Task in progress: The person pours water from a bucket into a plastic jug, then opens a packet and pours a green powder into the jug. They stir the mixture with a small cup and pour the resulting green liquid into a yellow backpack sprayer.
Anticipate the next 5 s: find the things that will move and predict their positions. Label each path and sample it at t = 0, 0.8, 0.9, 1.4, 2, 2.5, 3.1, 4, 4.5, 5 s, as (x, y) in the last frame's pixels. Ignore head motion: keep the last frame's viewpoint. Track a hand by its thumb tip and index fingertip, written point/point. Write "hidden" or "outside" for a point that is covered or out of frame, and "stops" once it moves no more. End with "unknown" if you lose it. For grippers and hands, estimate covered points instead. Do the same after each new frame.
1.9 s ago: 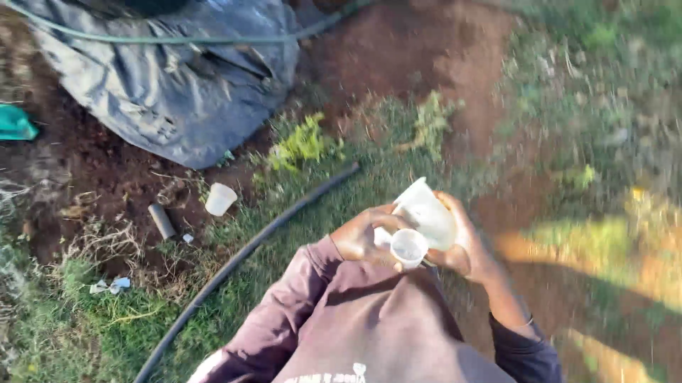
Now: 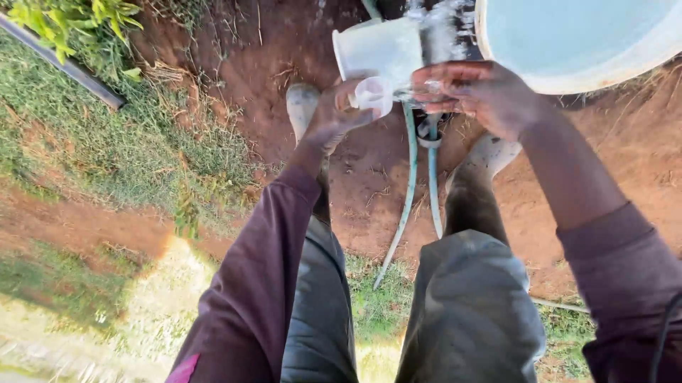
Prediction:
translucent plastic measuring jug: (379, 51) (399, 46) (394, 49) (377, 46) (377, 62) (399, 126) (392, 181) (495, 260) (487, 337) outside
small clear plastic cup: (372, 96) (395, 93) (389, 96) hidden hidden hidden (316, 128) (259, 82) (310, 141) outside
left hand: (382, 114)/(372, 77) (398, 117)/(383, 75) (392, 118)/(378, 80) (350, 112)/(371, 94) (337, 122)/(355, 107) (336, 161)/(349, 158) (323, 150)/(315, 128) (268, 108)/(252, 93) (329, 172)/(295, 110) outside
right hand: (447, 86)/(426, 75) (472, 71)/(464, 68) (536, 37)/(521, 22) (466, 79)/(452, 85) (553, 21)/(534, 42) (449, 147)/(451, 115) (388, 221)/(409, 213) (515, 260)/(542, 254) (509, 325)/(515, 325) outside

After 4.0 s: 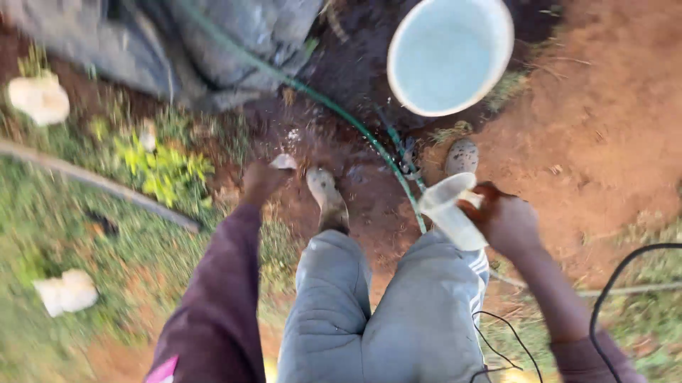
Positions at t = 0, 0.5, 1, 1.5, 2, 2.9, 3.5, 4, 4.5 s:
translucent plastic measuring jug: (455, 212) (534, 322) (668, 189) outside outside outside outside outside outside
small clear plastic cup: (283, 163) (319, 185) outside outside outside outside outside outside hidden
left hand: (291, 173)/(281, 171) (335, 199)/(307, 172) outside outside outside outside outside outside outside
right hand: (463, 204)/(482, 197) (545, 301)/(555, 303) (628, 220)/(636, 224) outside outside outside outside outside outside

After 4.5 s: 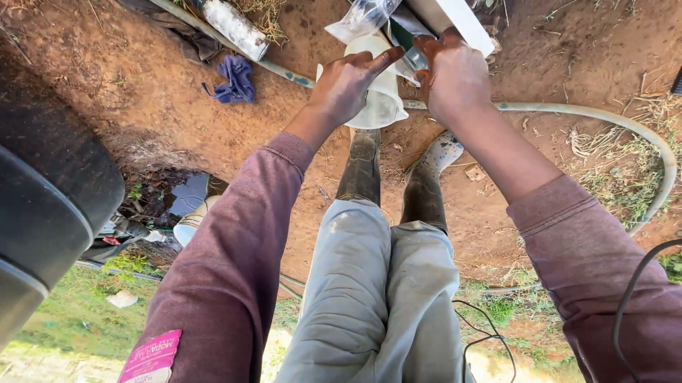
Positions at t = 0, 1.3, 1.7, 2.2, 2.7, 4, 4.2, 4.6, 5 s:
translucent plastic measuring jug: (375, 94) (395, 85) (382, 81) (377, 96) (393, 79) (397, 83) (395, 79) (391, 70) (398, 90)
small clear plastic cup: hidden (492, 35) (602, 117) (561, 161) (457, 67) (447, 38) (441, 33) stops
silver foil packet of green powder: (403, 45) (460, 29) (439, 24) (405, 57) (434, 28) hidden hidden (447, 47) (417, 34)
white and yellow cardboard box: (432, 27) (431, 39) (444, 23) (416, 51) (457, 26) (460, 35) (457, 36) (452, 36) (449, 32)
left hand: (361, 85)/(403, 48) (372, 53)/(429, 10) (361, 56)/(420, 15) (357, 74)/(389, 44) (370, 50)/(423, 6) (373, 54)/(426, 14) unknown
right hand: (417, 70)/(417, 42) (506, 25)/(508, 28) (636, 131)/(608, 109) (575, 180)/(580, 152) (462, 83)/(476, 69) (463, 28)/(451, 39) (457, 22)/(449, 31) unknown

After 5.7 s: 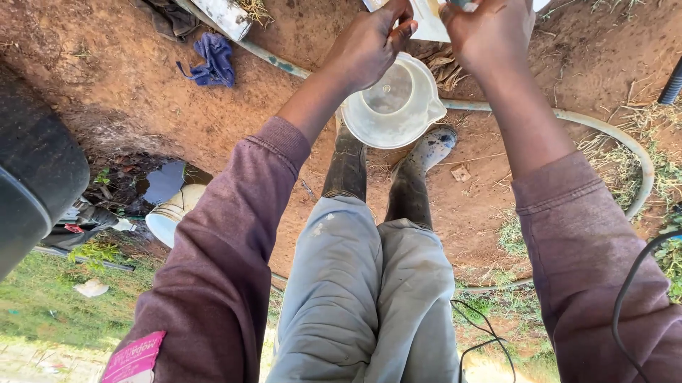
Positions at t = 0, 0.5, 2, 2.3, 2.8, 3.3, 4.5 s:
translucent plastic measuring jug: (391, 100) (403, 98) (399, 107) (405, 92) (424, 110) (456, 124) (438, 173)
silver foil packet of green powder: (432, 10) (443, 2) hidden outside (492, 14) (537, 36) (531, 77)
white and yellow cardboard box: (442, 15) (455, 6) (462, 1) outside (542, 16) (570, 23) (581, 76)
left hand: (414, 21)/(407, 28) (433, 19)/(415, 29) (439, 38)/(422, 41) outside/(433, 22) (481, 25)/(459, 41) (513, 52)/(498, 58) (503, 106)/(483, 123)
right hand: (447, 9)/(465, 2) (445, 9)/(447, 18) (462, 0)/(469, 15) (456, 15)/(465, 30) (484, 54)/(490, 67) (539, 80)/(531, 85) (508, 132)/(505, 133)

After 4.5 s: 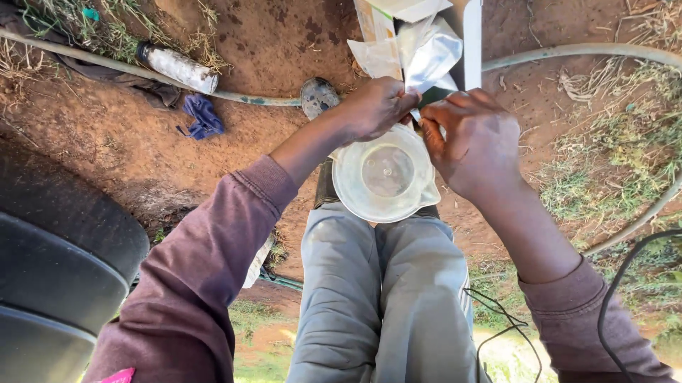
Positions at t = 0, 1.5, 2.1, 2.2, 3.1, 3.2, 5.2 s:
translucent plastic measuring jug: (384, 172) (376, 160) (369, 161) (371, 158) (380, 157) stops
silver foil packet of green powder: (430, 59) (431, 65) (426, 71) (427, 67) (423, 59) (420, 61) (410, 68)
left hand: (419, 92)/(412, 113) (421, 90)/(395, 105) (415, 92)/(393, 107) (418, 88)/(394, 104) (414, 84)/(384, 97) (412, 83)/(385, 98) (406, 83)/(384, 97)
right hand: (423, 117)/(425, 119) (450, 106)/(443, 80) (450, 113)/(447, 76) (452, 112)/(442, 76) (406, 88)/(419, 89) (407, 85)/(418, 89) unknown

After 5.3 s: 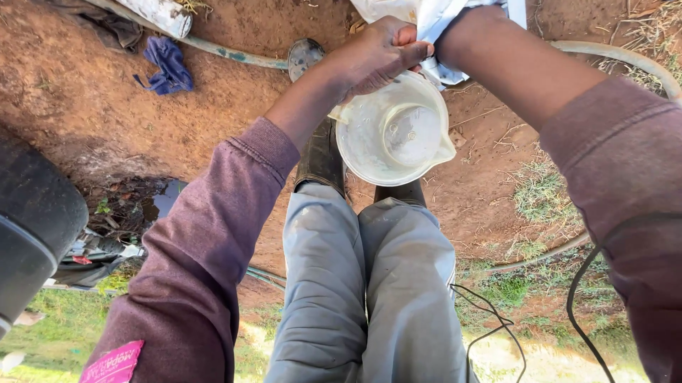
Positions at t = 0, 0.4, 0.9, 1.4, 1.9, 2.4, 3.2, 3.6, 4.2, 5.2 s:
translucent plastic measuring jug: (394, 129) (398, 132) (407, 131) (405, 132) (407, 131) (412, 129) (413, 127) (410, 126) (413, 118) (412, 120)
small clear plastic cup: hidden hidden (466, 48) (467, 46) (470, 42) (471, 42) (468, 41) (468, 39) (463, 28) (466, 28)
silver foil packet of green powder: (442, 28) (444, 26) (455, 20) (455, 19) (459, 16) (463, 14) (467, 9) stops
left hand: (434, 47)/(403, 58) (435, 52)/(404, 66) (445, 48)/(417, 68) (441, 51)/(414, 67) (442, 49)/(412, 63) (448, 45)/(422, 64) (451, 42)/(425, 60) (449, 44)/(423, 59) (449, 34)/(425, 51) (449, 36)/(429, 58)
right hand: (443, 35)/(440, 32) (453, 61)/(455, 52) (487, 45)/(493, 52) (485, 46)/(487, 42) (485, 46)/(482, 38) (476, 54)/(485, 34) (474, 44)/(478, 33) (468, 50)/(474, 47) (477, 13)/(490, 20) (483, 26)/(487, 25)

